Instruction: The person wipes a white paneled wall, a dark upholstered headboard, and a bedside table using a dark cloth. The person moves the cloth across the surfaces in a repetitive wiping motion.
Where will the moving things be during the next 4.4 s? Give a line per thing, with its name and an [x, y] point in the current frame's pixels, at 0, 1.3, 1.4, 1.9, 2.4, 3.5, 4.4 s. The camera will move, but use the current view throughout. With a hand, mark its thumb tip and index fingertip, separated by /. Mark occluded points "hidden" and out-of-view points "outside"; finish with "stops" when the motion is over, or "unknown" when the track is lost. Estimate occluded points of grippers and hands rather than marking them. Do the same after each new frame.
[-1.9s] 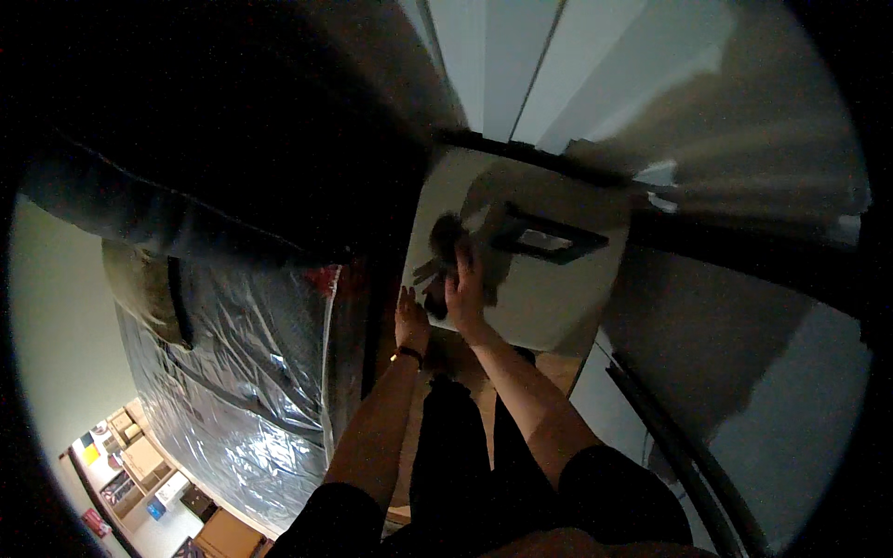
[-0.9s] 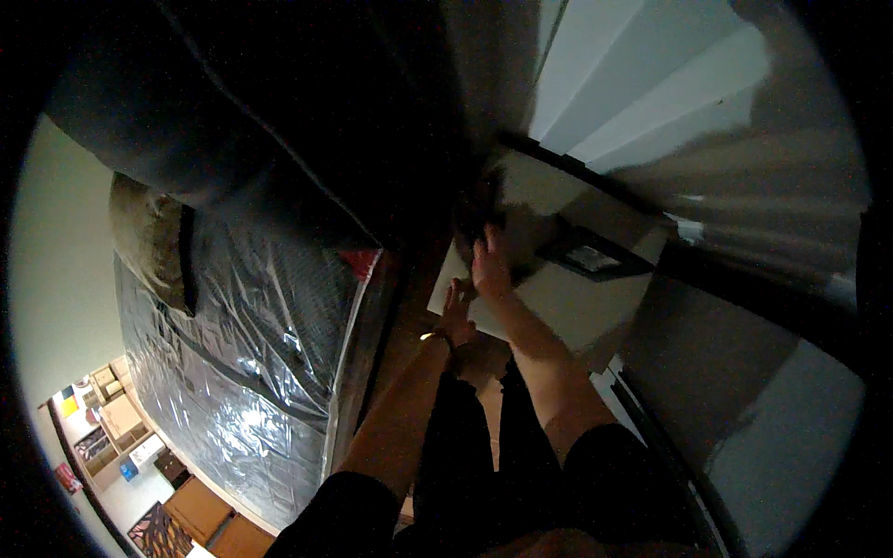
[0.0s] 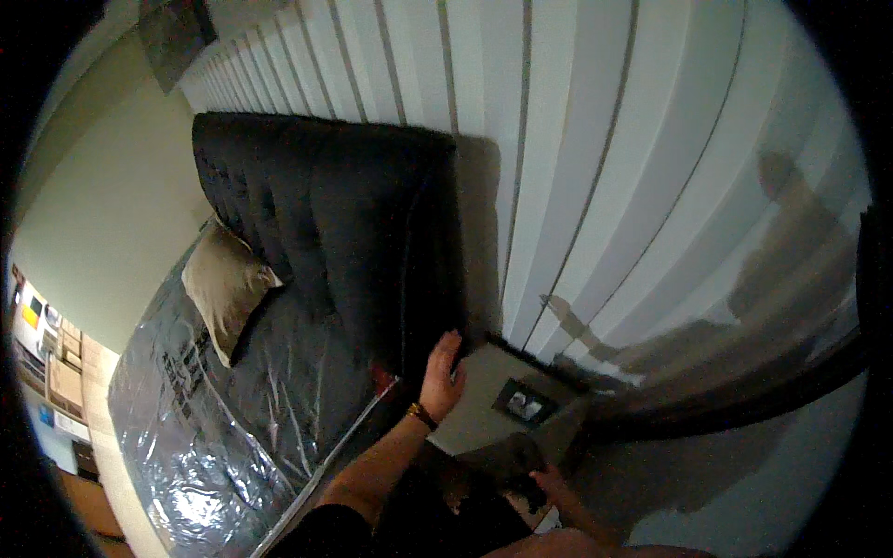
dark brown cloth: [525, 472] outside outside [503, 12] hidden outside outside
left hand: [459, 366]/[457, 339] [409, 173]/[408, 153] [410, 173]/[410, 152] [407, 173]/[408, 153] [404, 176]/[404, 154] [409, 174]/[410, 151] [418, 175]/[418, 152]
right hand: [529, 471]/[533, 463] outside outside [530, 67]/[502, 28] unknown

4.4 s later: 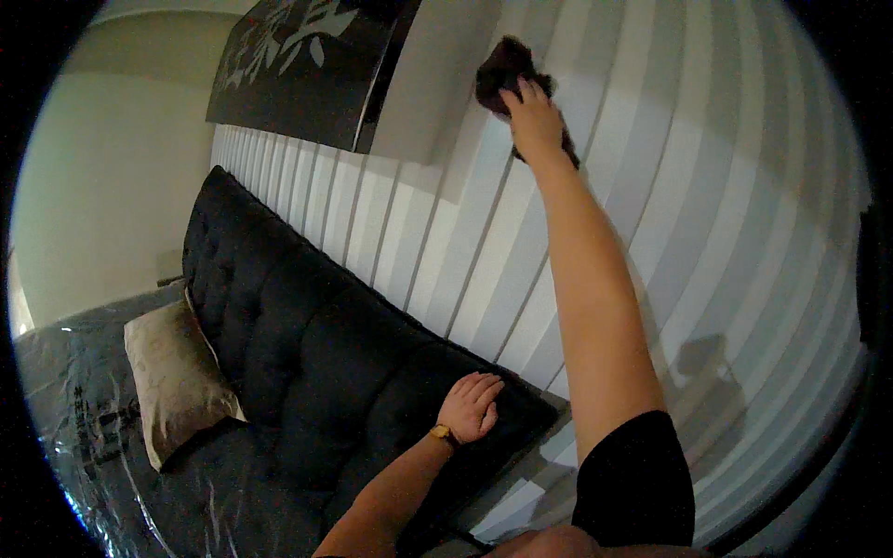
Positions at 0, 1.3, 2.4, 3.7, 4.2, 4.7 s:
dark brown cloth: [511, 81] [511, 210] [490, 341] [637, 133] [528, 346] [656, 275]
right hand: [516, 113]/[505, 88] [525, 251]/[506, 223] [514, 359]/[506, 354] [667, 155]/[644, 122] [552, 364]/[538, 352] [668, 319]/[675, 272]

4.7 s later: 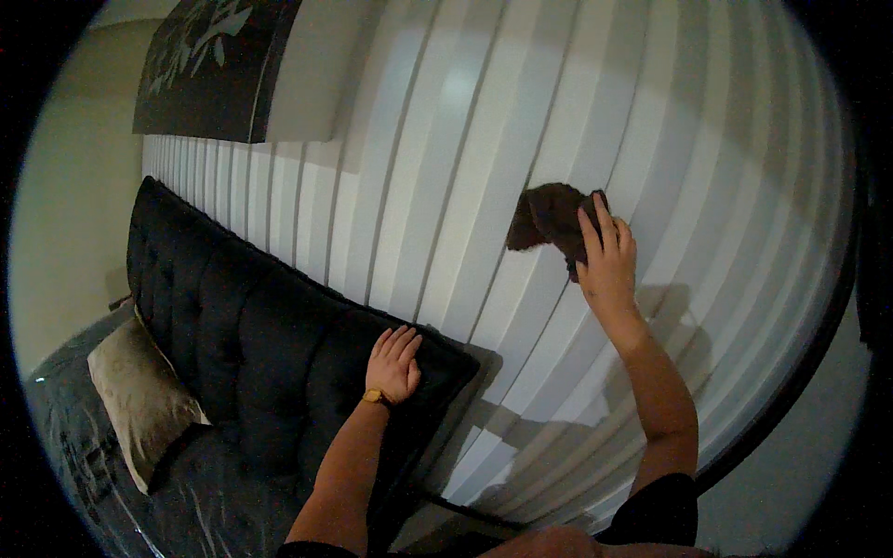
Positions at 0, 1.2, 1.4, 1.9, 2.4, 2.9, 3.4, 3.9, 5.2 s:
dark brown cloth: [561, 218] [522, 280] [506, 324] [558, 193] [574, 237] [658, 83] [611, 204] [536, 389] [596, 421]
right hand: [580, 258]/[578, 212] [539, 300]/[525, 278] [528, 343]/[508, 329] [582, 221]/[566, 196] [597, 267]/[585, 239] [664, 107]/[667, 80] [613, 242]/[608, 213] [549, 418]/[533, 409] [589, 435]/[580, 425]

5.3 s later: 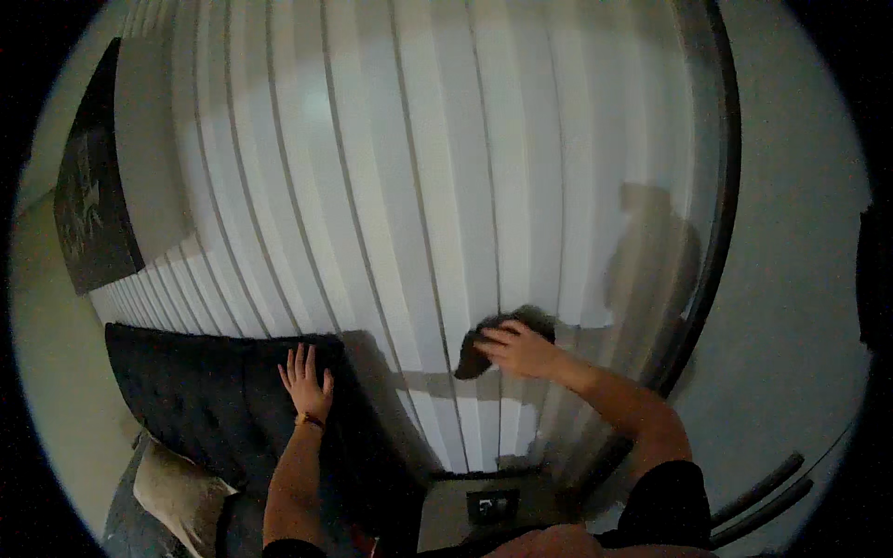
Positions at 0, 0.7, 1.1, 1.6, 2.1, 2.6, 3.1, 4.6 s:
dark brown cloth: [495, 338] [522, 107] [525, 55] [528, 300] [604, 199] [577, 40] [603, 162] [648, 99]
right hand: [500, 355]/[485, 347] [520, 137]/[513, 107] [513, 85]/[507, 54] [526, 324]/[514, 311] [591, 240]/[592, 213] [582, 64]/[574, 39] [587, 187]/[589, 161] [634, 105]/[638, 77]

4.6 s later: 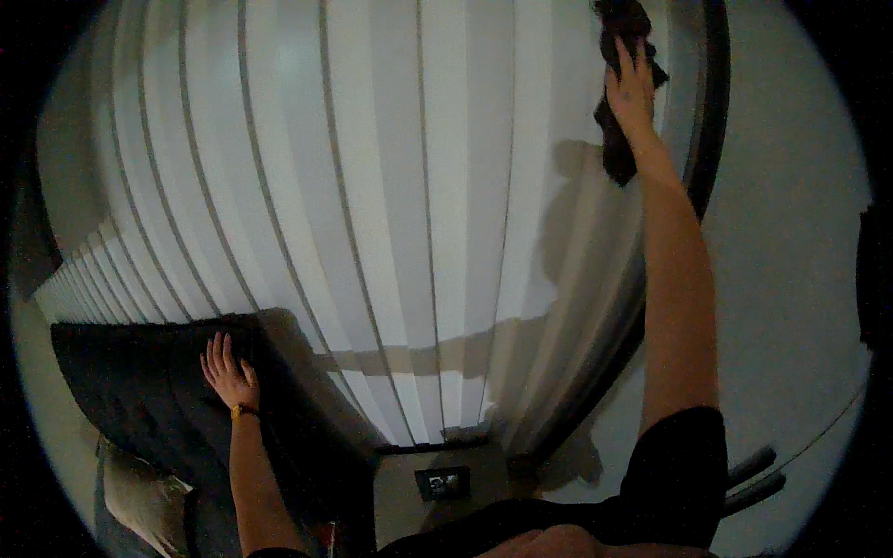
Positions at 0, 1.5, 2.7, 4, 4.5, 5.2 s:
dark brown cloth: [627, 63] [284, 253] [374, 382] [395, 396] [420, 314] [481, 283]
left hand: [241, 357]/[227, 334] [254, 356]/[235, 333] stops
right hand: [609, 67]/[618, 38] [298, 295]/[275, 274] [368, 406]/[361, 401] [406, 408]/[392, 406] [432, 336]/[416, 326] [488, 297]/[471, 281]

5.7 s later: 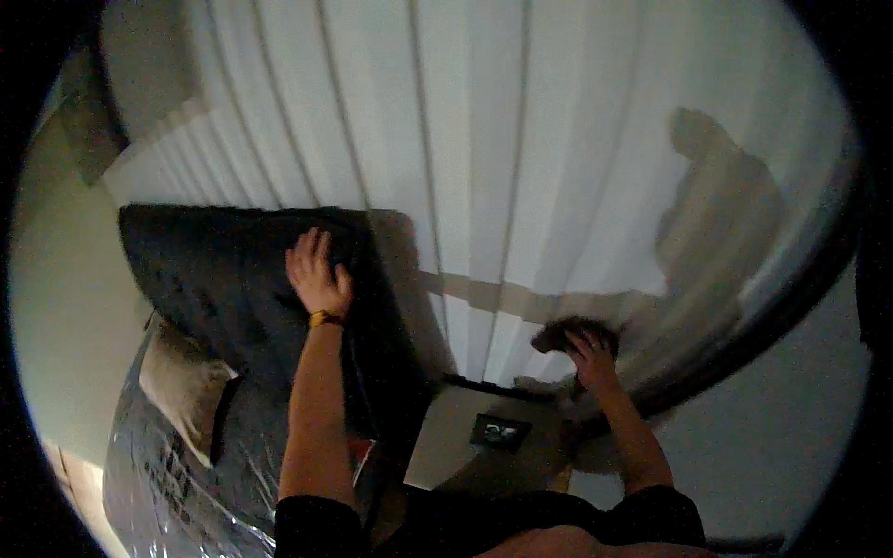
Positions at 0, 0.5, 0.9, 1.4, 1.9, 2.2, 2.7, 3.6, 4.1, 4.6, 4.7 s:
dark brown cloth: [579, 336] [666, 271] [621, 335] [579, 316] [565, 276] [529, 340] [467, 318] [363, 107] outside [324, 139] [309, 112]
left hand: [339, 263]/[328, 233] [341, 257]/[329, 229] [338, 259]/[329, 231] [343, 256]/[333, 227] [342, 258]/[330, 228] [348, 259]/[335, 229] [361, 259]/[345, 229] [370, 273]/[363, 236] [283, 222]/[284, 211] stops
right hand: [580, 356]/[572, 345] [653, 293]/[668, 271] [610, 359]/[627, 342] [574, 346]/[567, 329] [564, 312]/[554, 296] [524, 362]/[508, 347] [469, 318]/[458, 313] [373, 128]/[356, 128] outside [330, 154]/[318, 159] [316, 128]/[308, 131]

